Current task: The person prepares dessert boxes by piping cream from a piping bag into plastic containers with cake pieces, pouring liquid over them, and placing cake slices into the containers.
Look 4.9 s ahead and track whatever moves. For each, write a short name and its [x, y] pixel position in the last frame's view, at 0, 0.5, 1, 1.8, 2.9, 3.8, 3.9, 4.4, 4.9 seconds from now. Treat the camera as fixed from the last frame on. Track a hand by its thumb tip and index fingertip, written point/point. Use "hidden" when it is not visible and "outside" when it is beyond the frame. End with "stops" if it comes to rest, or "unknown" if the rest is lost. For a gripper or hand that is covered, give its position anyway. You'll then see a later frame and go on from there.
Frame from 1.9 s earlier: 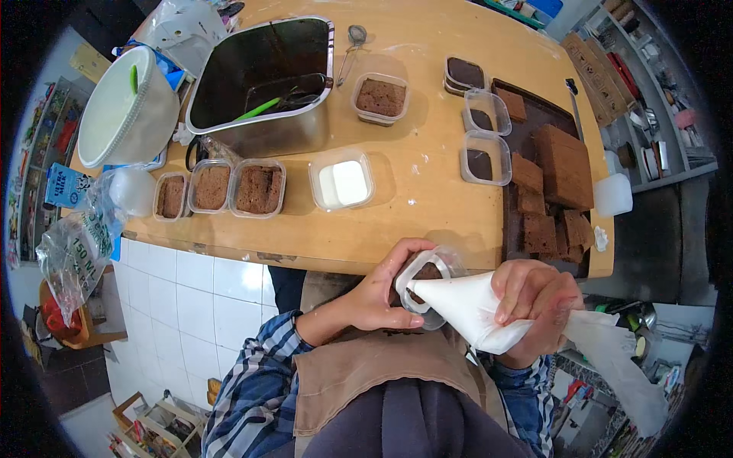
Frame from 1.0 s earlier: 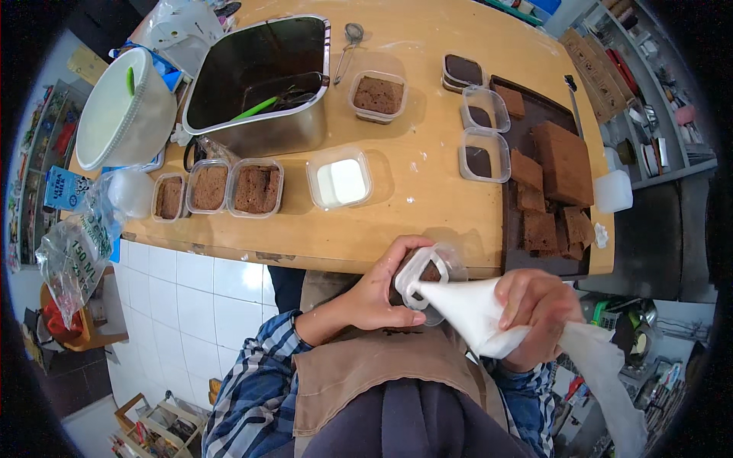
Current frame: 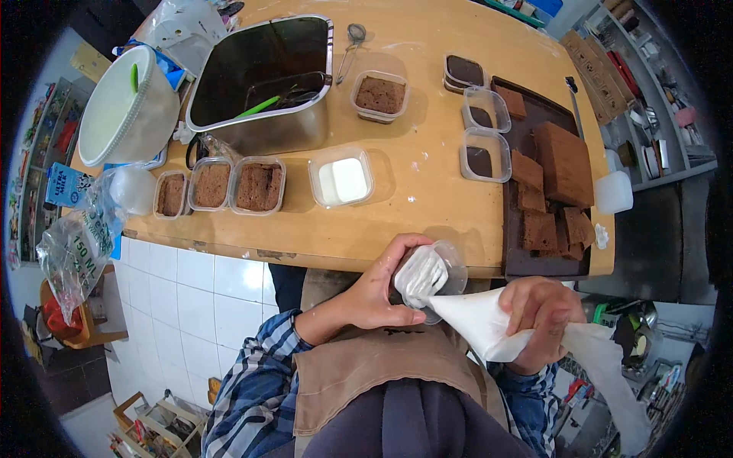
clear plastic container with cake and cream: [429, 281] [429, 281] [427, 269] [424, 264] [416, 280] stops
piping bag of white cream: [495, 322] [517, 306] [530, 299] [518, 295] [473, 314] [465, 309] [465, 308] [463, 299] [468, 293]
left hand: [424, 317]/[431, 242] [425, 318]/[432, 243] [426, 315]/[419, 229] [423, 307]/[415, 224] [391, 241]/[430, 253] [402, 243]/[440, 262] [403, 244]/[440, 262] [405, 246]/[438, 263] [399, 246]/[434, 260]
right hand: [567, 313]/[537, 330] [595, 279]/[564, 301] [618, 283]/[594, 301] [602, 276]/[583, 294] [528, 281]/[510, 299] [488, 262]/[505, 287] [489, 262]/[508, 288] [503, 251]/[514, 285] [515, 253]/[524, 285]

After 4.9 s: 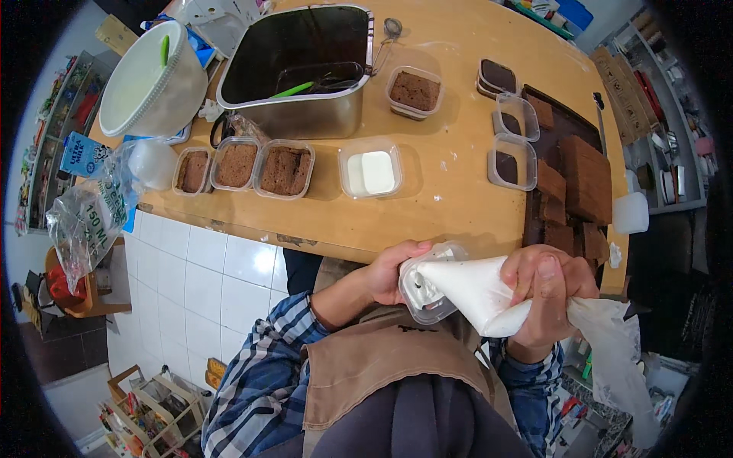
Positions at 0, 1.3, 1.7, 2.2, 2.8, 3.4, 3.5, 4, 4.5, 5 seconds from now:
clear plastic container with cake and cream: [433, 283] [440, 272] [447, 258] [501, 282] [492, 254] [494, 257] [493, 257] [493, 261] stops
piping bag of white cream: [489, 294] [501, 312] [582, 268] [547, 252] [617, 267] [561, 276] [557, 275] [555, 278] [560, 273] [554, 287]
left hand: [420, 243]/[453, 260] [420, 231]/[453, 256] [411, 240]/[457, 242] [461, 279]/[512, 259] [471, 249]/[493, 229] [466, 222]/[500, 233] [467, 223]/[500, 233] [471, 227]/[499, 233] [482, 241]/[503, 233] [475, 234]/[497, 235]
right hand: [538, 260]/[543, 291] [551, 278]/[552, 295] [642, 245]/[629, 266] [607, 279]/[587, 258] [654, 283]/[640, 280] [610, 237]/[605, 263] [608, 235]/[599, 265] [606, 239]/[595, 277] [614, 241]/[600, 281] [611, 253]/[606, 274]

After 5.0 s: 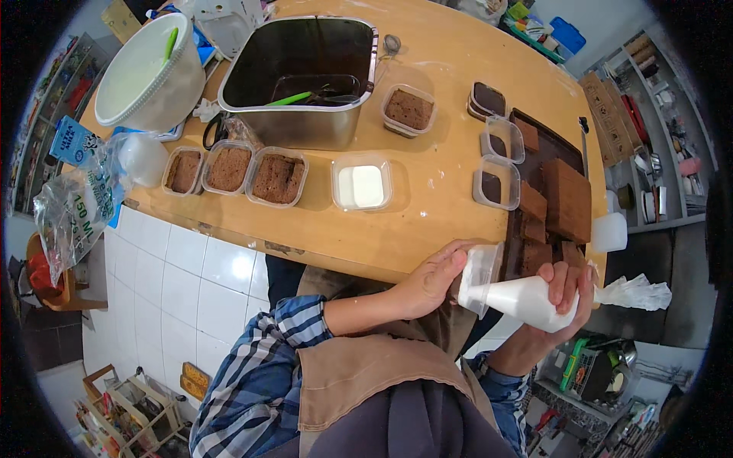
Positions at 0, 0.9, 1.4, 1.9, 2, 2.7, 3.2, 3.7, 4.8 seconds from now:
clear plastic container with cake and cream: [475, 278] [477, 280] [478, 282] [476, 276] [475, 275] [476, 285] [480, 286] stops
piping bag of white cream: [534, 301] [541, 297] [539, 294] [540, 303] [545, 302] [544, 298] stops

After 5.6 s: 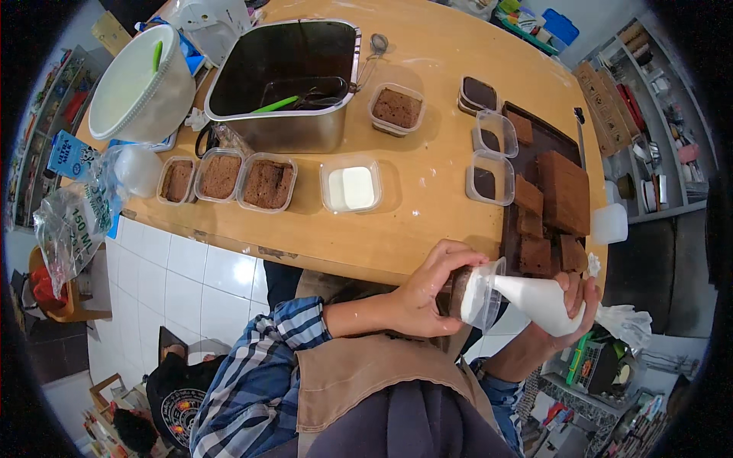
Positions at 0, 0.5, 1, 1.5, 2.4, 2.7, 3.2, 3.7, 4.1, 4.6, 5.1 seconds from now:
clear plastic container with cake and cream: [476, 294] [481, 294] [478, 288] [475, 285] [471, 283] [468, 281] [467, 277] [468, 276] [467, 273] [422, 272] [289, 240]
piping bag of white cream: [546, 303] [542, 303] [539, 312] [530, 316] [531, 311] [529, 317] [533, 308] [536, 298] [529, 297] [566, 297] [419, 226]
left hand: [465, 316]/[482, 257] [466, 315]/[485, 268] [465, 313]/[468, 255] [464, 303]/[462, 258] [462, 300]/[458, 258] [461, 300]/[456, 255] [456, 291]/[453, 254] [454, 293]/[454, 252] [452, 292]/[455, 251] [411, 303]/[393, 239] [310, 278]/[241, 216]
right hand: [592, 282]/[587, 306] [588, 277]/[583, 304] [594, 302]/[587, 318] [590, 316]/[565, 333] [588, 304]/[568, 327] [578, 299]/[564, 322] [578, 288]/[568, 312] [586, 290]/[568, 310] [574, 288]/[542, 309] [619, 261]/[605, 268] [423, 167]/[416, 176]

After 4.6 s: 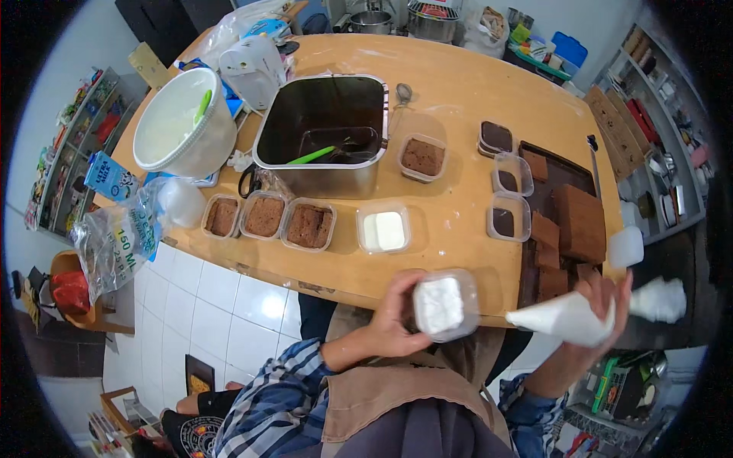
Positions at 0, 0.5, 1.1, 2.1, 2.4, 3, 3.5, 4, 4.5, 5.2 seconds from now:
clear plastic container with cake and cream: [446, 305] [329, 275] [343, 277] [427, 299] [414, 294] [414, 293] [409, 293] [412, 291] [425, 299] [467, 300]
piping bag of white cream: [573, 318] [444, 264] [443, 249] stops
square chocolate cake slice: [552, 283] [552, 283] [552, 283] [552, 283] [552, 283] [552, 283] [552, 283] [556, 282] [560, 288] [509, 309]
square chocolate cake slice: [545, 230] [545, 230] [545, 230] [540, 230] [537, 227] [575, 215] [543, 223] stops
left hand: [436, 333]/[420, 275] [347, 309]/[286, 253] [362, 304]/[303, 258] [431, 331]/[398, 267] [419, 328]/[382, 264] [421, 325]/[383, 263] [418, 325]/[378, 265] [421, 326]/[379, 261] [427, 333]/[397, 268] [467, 337]/[452, 282]
right hand: [624, 281]/[611, 289] [446, 211]/[441, 219] [471, 244]/[483, 226] [541, 249]/[550, 235] [537, 235]/[541, 229] [586, 212]/[589, 210] [581, 256]/[589, 255] [549, 283]/[565, 288] [559, 292]/[577, 284] [518, 315]/[538, 293]

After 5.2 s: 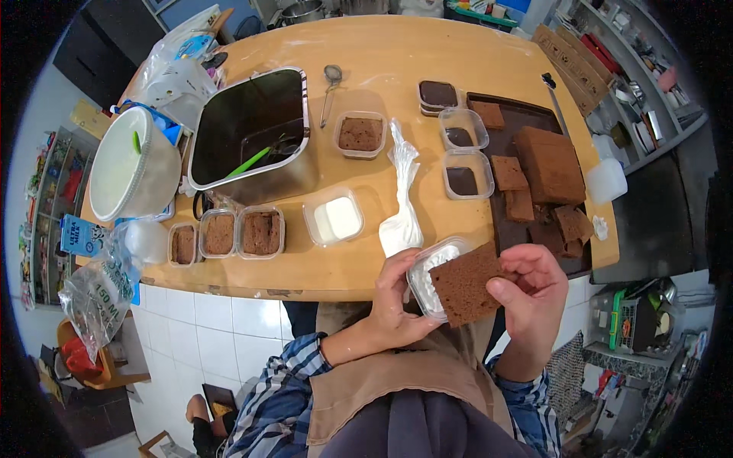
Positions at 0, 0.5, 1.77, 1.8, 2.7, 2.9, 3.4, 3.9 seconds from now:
clear plastic container with cake and cream: [435, 275] [442, 281] [438, 276] [438, 277] [423, 286] [416, 290] [411, 302] [414, 310]
square chocolate cake slice: [470, 284] [421, 288] [413, 274] [414, 274] [411, 289] [388, 299] [362, 305] [368, 308]
right hand: [492, 282]/[512, 254] [472, 283]/[489, 261] [462, 304]/[469, 265] [462, 304]/[469, 266] [459, 326]/[466, 310] [437, 330]/[439, 317] [413, 331]/[402, 324] [415, 339]/[398, 328]

